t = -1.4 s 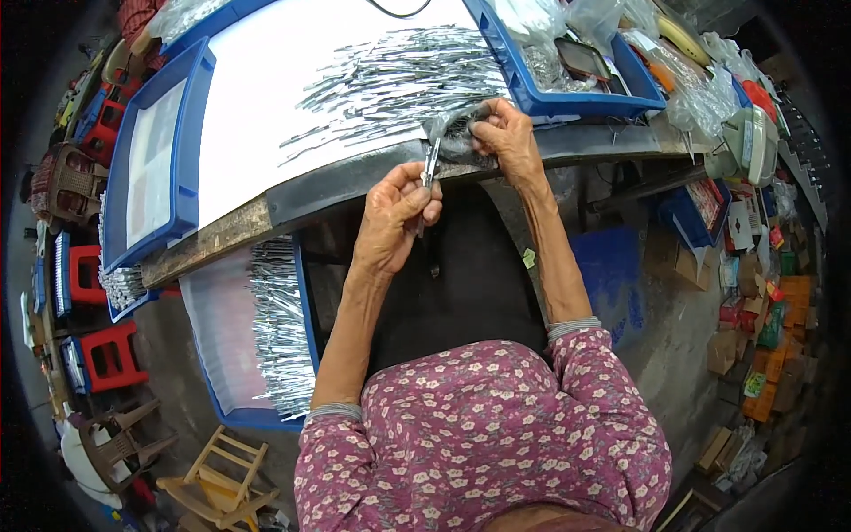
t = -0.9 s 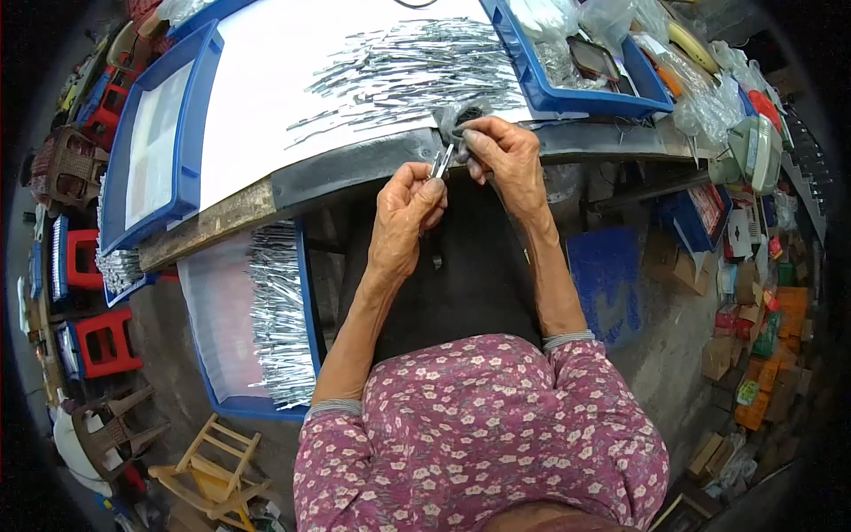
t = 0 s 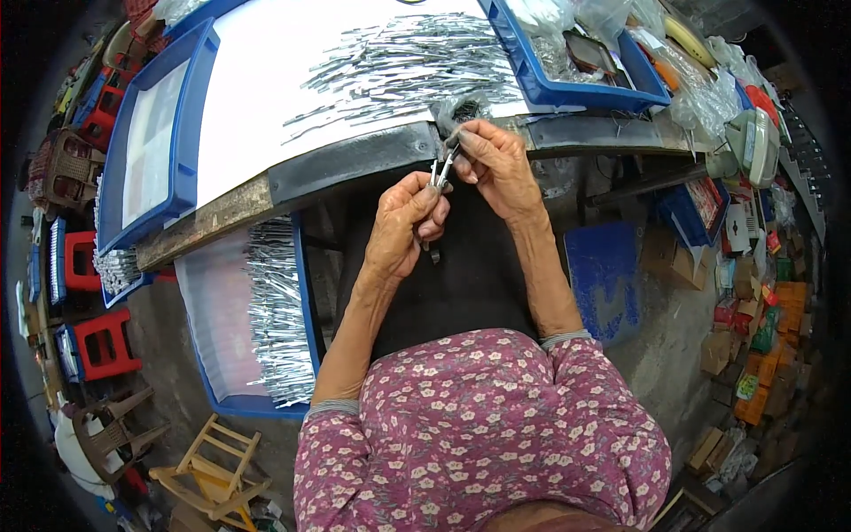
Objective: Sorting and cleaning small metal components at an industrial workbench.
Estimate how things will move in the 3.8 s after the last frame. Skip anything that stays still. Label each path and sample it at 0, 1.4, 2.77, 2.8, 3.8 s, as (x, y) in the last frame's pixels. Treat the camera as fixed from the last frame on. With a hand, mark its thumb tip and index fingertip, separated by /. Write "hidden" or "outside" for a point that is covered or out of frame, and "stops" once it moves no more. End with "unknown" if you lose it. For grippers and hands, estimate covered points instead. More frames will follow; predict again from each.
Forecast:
small bunch of silver metal pen tubes: (436, 184) (438, 193) (434, 182) (434, 181) (436, 164)
left hand: (435, 185)/(445, 190) (438, 194)/(445, 201) (432, 187)/(434, 187) (433, 187)/(435, 187) (432, 162)/(437, 162)
right hand: (466, 134)/(453, 139) (455, 159)/(448, 166) (474, 110)/(474, 106) (476, 111)/(474, 106) (462, 180)/(464, 172)

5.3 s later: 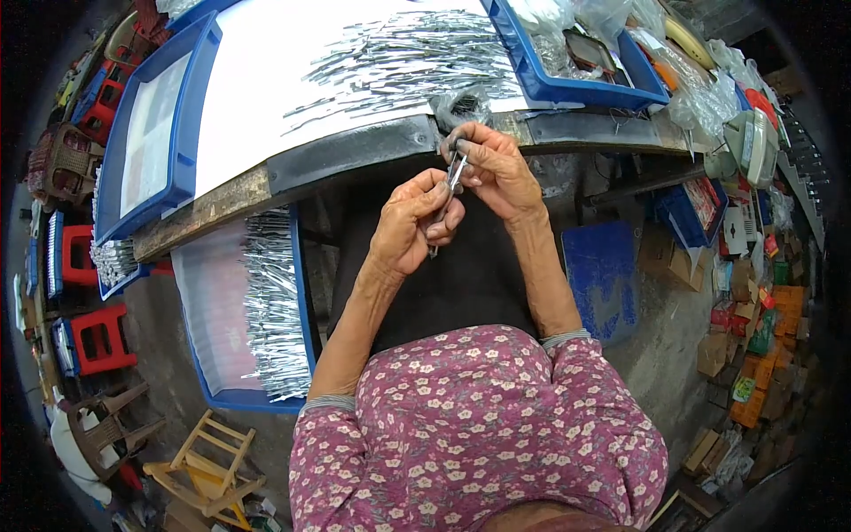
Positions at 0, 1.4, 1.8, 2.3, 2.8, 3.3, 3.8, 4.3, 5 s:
left hand: (441, 182)/(454, 189) (362, 84)/(373, 66) (367, 89)/(377, 67) (260, 279)/(254, 270) (269, 248)/(239, 258) (260, 252)/(249, 248) (263, 255)/(248, 247) (263, 253)/(239, 254) (273, 249)/(249, 242)
right hand: (466, 143)/(455, 139) (463, 121)/(455, 116) (473, 106)/(466, 102) (478, 101)/(472, 96) (472, 107)/(467, 104) stops

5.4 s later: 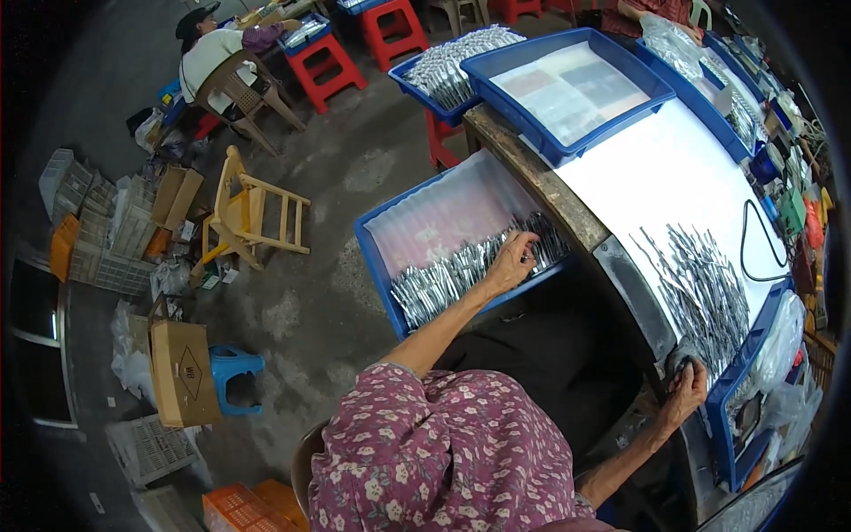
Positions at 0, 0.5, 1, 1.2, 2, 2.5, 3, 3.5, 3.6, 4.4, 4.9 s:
large bundle of silver metal pen tubes: hidden hidden (524, 253) (518, 250) (509, 252) (508, 259) (513, 261) (518, 256) (517, 257) (518, 254) (511, 251)
left hand: (531, 261)/(534, 239) (530, 260)/(537, 250) (525, 259)/(529, 241) (520, 259)/(522, 239) (511, 261)/(510, 238) (494, 267)/(497, 243) (508, 270)/(507, 244) (518, 267)/(516, 242) (519, 269)/(518, 245) (522, 260)/(520, 251) (516, 242)/(513, 238)
right hand: (692, 364)/(691, 358) (577, 311)/(583, 291) (516, 274)/(536, 239) (508, 265)/(527, 238) (512, 266)/(517, 244) (510, 273)/(514, 249) (513, 270)/(516, 249) (524, 269)/(527, 243) (525, 271)/(527, 244) (526, 270)/(526, 251) (541, 278)/(547, 255)

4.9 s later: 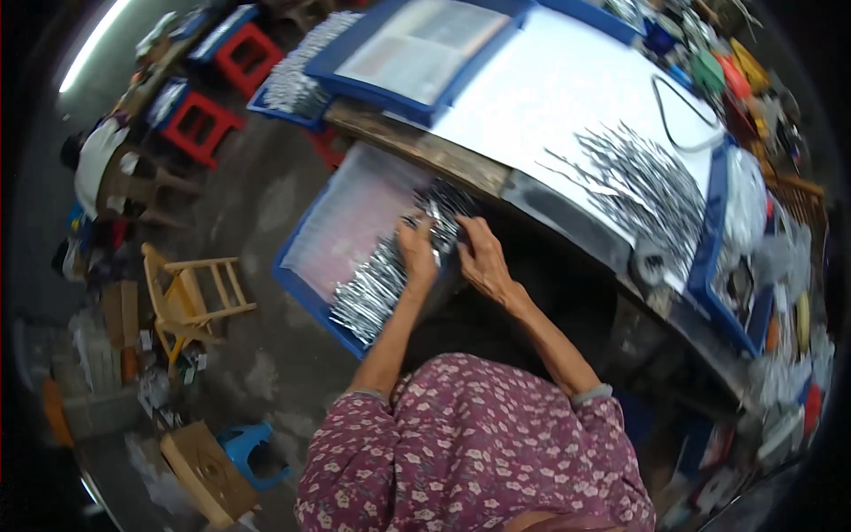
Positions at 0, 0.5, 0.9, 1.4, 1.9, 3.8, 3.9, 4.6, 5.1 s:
large bundle of silver metal pen tubes: (428, 229) (407, 227) (459, 154) (513, 126) (510, 127) (573, 319) (574, 317) (585, 331) (581, 326)
left hand: (429, 218)/(426, 215) (389, 210)/(395, 209) (455, 134)/(455, 124) (531, 129)/(522, 109) (534, 137)/(532, 128) (585, 326)/(588, 335) (586, 324)/(588, 333) (597, 336)/(583, 339) (595, 331)/(582, 336)
right hand: (467, 244)/(463, 219) (480, 262)/(474, 246) (493, 280)/(485, 268) (515, 296)/(509, 285) (518, 299)/(511, 287) (649, 266)/(653, 261) (650, 266)/(653, 262) (662, 267)/(661, 269) (662, 263)/(664, 261)

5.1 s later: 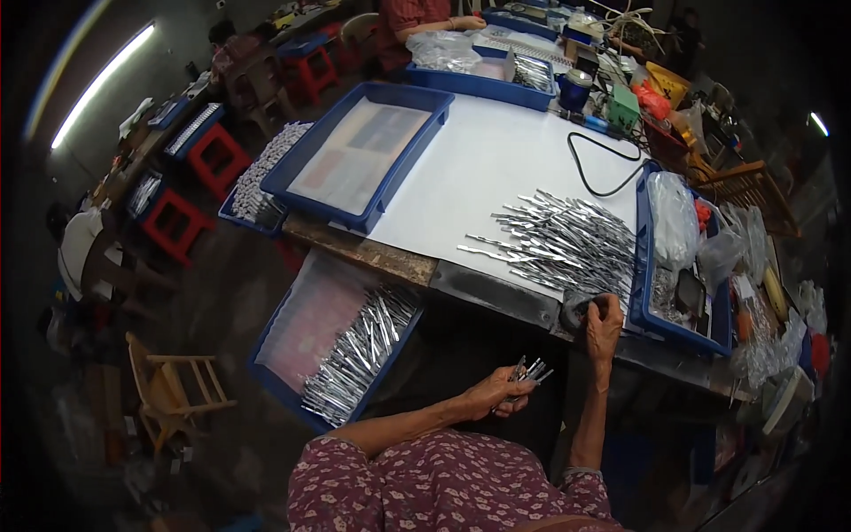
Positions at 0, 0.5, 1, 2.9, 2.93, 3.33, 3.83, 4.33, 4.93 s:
large bundle of silver metal pen tubes: (521, 380) (518, 367) (516, 361) (525, 362) (525, 362) (524, 361) (527, 358) (534, 352) (526, 358)
left hand: (535, 382)/(525, 390) (531, 371)/(527, 381) (527, 367)/(525, 378) (533, 370)/(528, 373) (533, 371)/(529, 374) (531, 370)/(529, 375) (536, 361)/(532, 368) (541, 358)/(539, 364) (538, 356)/(538, 365)
right hand: (594, 303)/(597, 301) (606, 302)/(607, 300) (599, 307)/(598, 306) (562, 336)/(559, 335) (563, 336)/(559, 335) (565, 338)/(562, 337) (570, 337)/(564, 334) stops

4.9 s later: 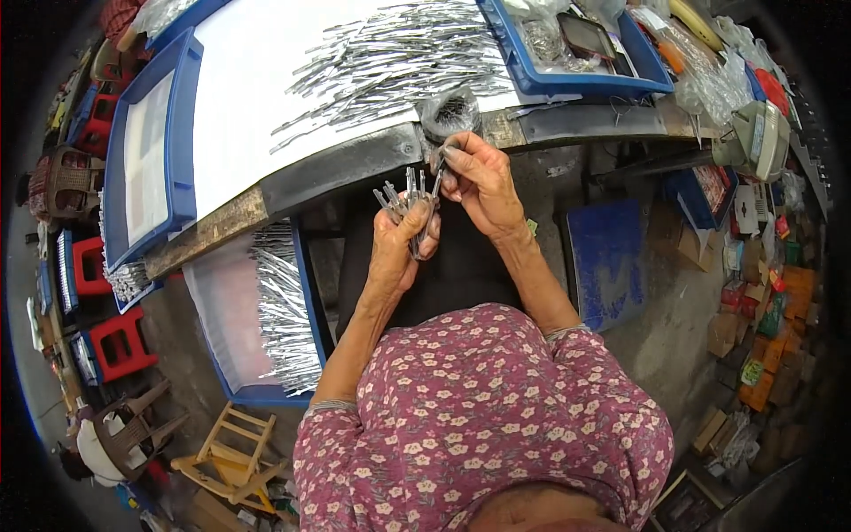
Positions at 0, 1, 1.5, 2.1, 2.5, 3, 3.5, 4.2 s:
large bundle of silver metal pen tubes: (412, 210) (415, 212) (410, 210) (400, 195) (393, 185) (334, 96) (336, 109) (340, 130)
right hand: (454, 150)/(446, 152) (446, 166)/(442, 166) (468, 126)/(464, 126) (452, 108)/(456, 104) (451, 110)/(454, 105) (457, 102)/(463, 99) (468, 98)/(469, 103) (470, 94)/(471, 94)

